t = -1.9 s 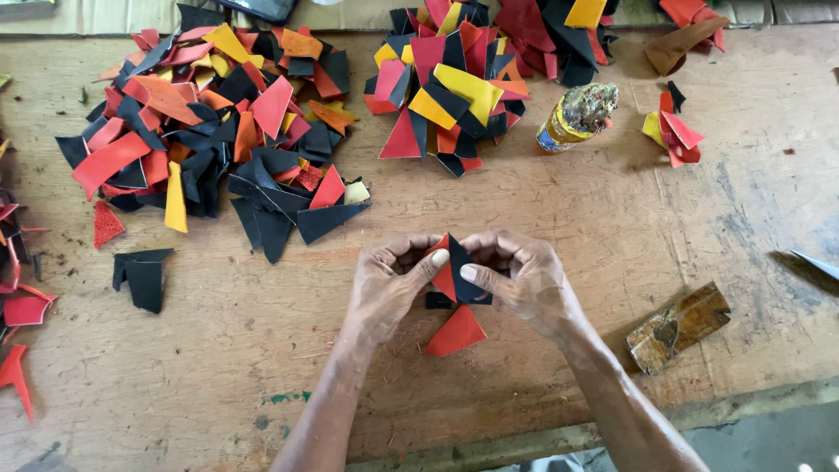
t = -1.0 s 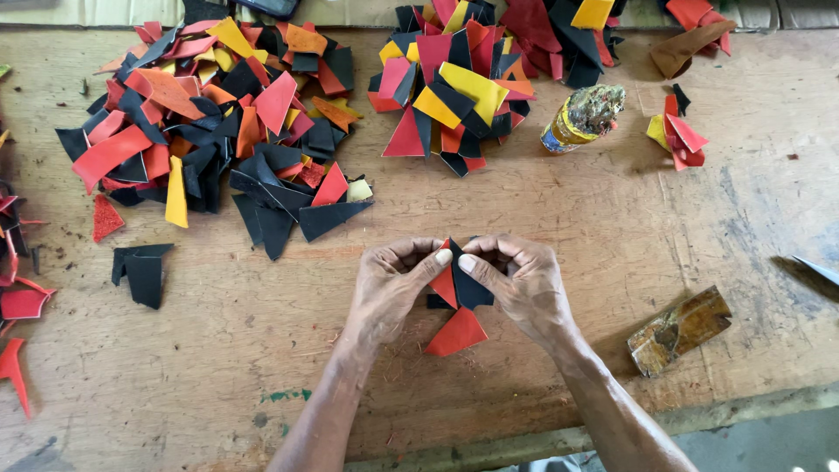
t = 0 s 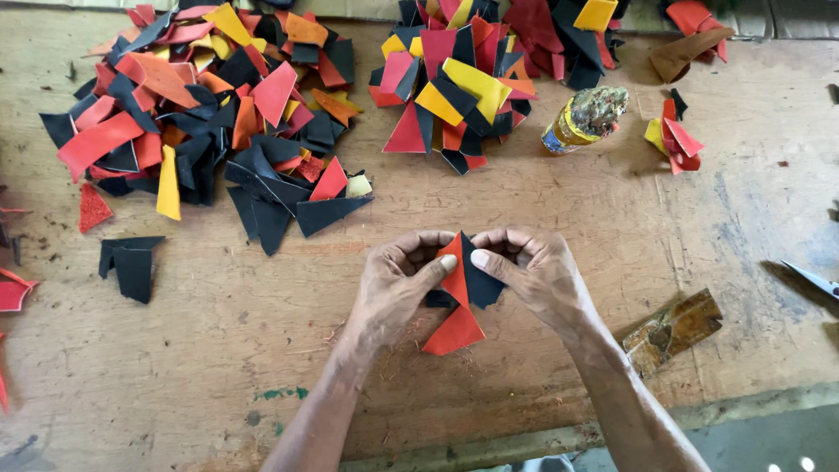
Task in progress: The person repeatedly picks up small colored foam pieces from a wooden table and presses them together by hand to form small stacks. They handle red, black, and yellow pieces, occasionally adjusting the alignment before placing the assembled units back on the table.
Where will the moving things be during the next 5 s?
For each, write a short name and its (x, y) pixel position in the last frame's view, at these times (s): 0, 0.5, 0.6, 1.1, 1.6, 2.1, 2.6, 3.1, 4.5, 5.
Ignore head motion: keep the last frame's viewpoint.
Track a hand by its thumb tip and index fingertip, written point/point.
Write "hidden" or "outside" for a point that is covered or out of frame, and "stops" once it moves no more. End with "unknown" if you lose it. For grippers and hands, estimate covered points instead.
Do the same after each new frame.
red and black joined foam piece: (467, 270) (467, 274) (469, 274) (468, 278) (470, 264) (469, 266) (466, 259) (464, 250) (467, 237) (463, 249)
left hand: (450, 260)/(454, 239) (451, 257)/(455, 242) (453, 259)/(457, 244) (456, 261)/(457, 247) (457, 262)/(460, 238) (459, 264)/(458, 239) (459, 258)/(459, 238) (460, 259)/(454, 232) (458, 260)/(447, 222) (458, 256)/(464, 245)
right hand: (476, 258)/(472, 247) (478, 258)/(473, 249) (480, 258)/(474, 251) (473, 258)/(472, 257) (482, 263)/(474, 243) (480, 263)/(473, 243) (478, 257)/(476, 235) (477, 270)/(471, 229) (480, 264)/(476, 254) (481, 257)/(476, 256)

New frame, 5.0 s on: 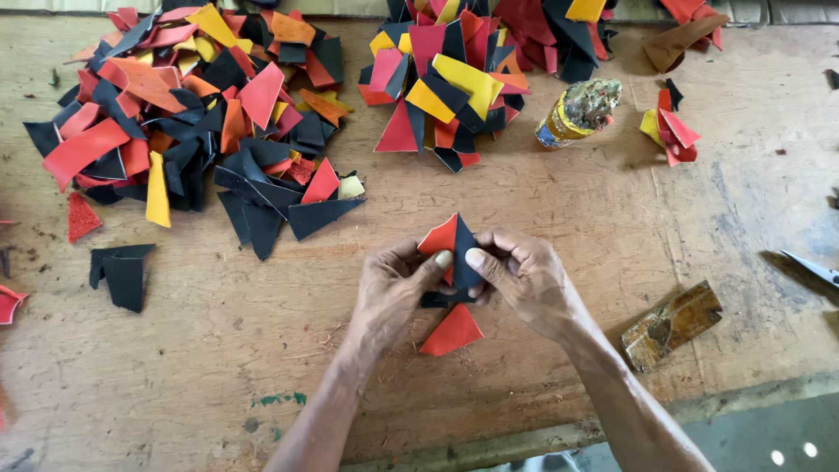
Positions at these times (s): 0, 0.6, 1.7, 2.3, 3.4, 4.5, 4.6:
red and black joined foam piece: (454, 249) (463, 269) (458, 255) (463, 249) (541, 48) (512, 52) (512, 52)
left hand: (449, 256)/(454, 245) (448, 264)/(454, 249) (469, 278)/(459, 252) (469, 274)/(463, 259) (379, 219)/(370, 201) (474, 249)/(479, 207) (476, 243)/(480, 205)
right hand: (471, 257)/(467, 256) (473, 265)/(468, 254) (474, 267)/(475, 270) (473, 261)/(484, 270) (527, 162)/(529, 121) (564, 24)/(559, 14) (527, 40)/(529, 13)

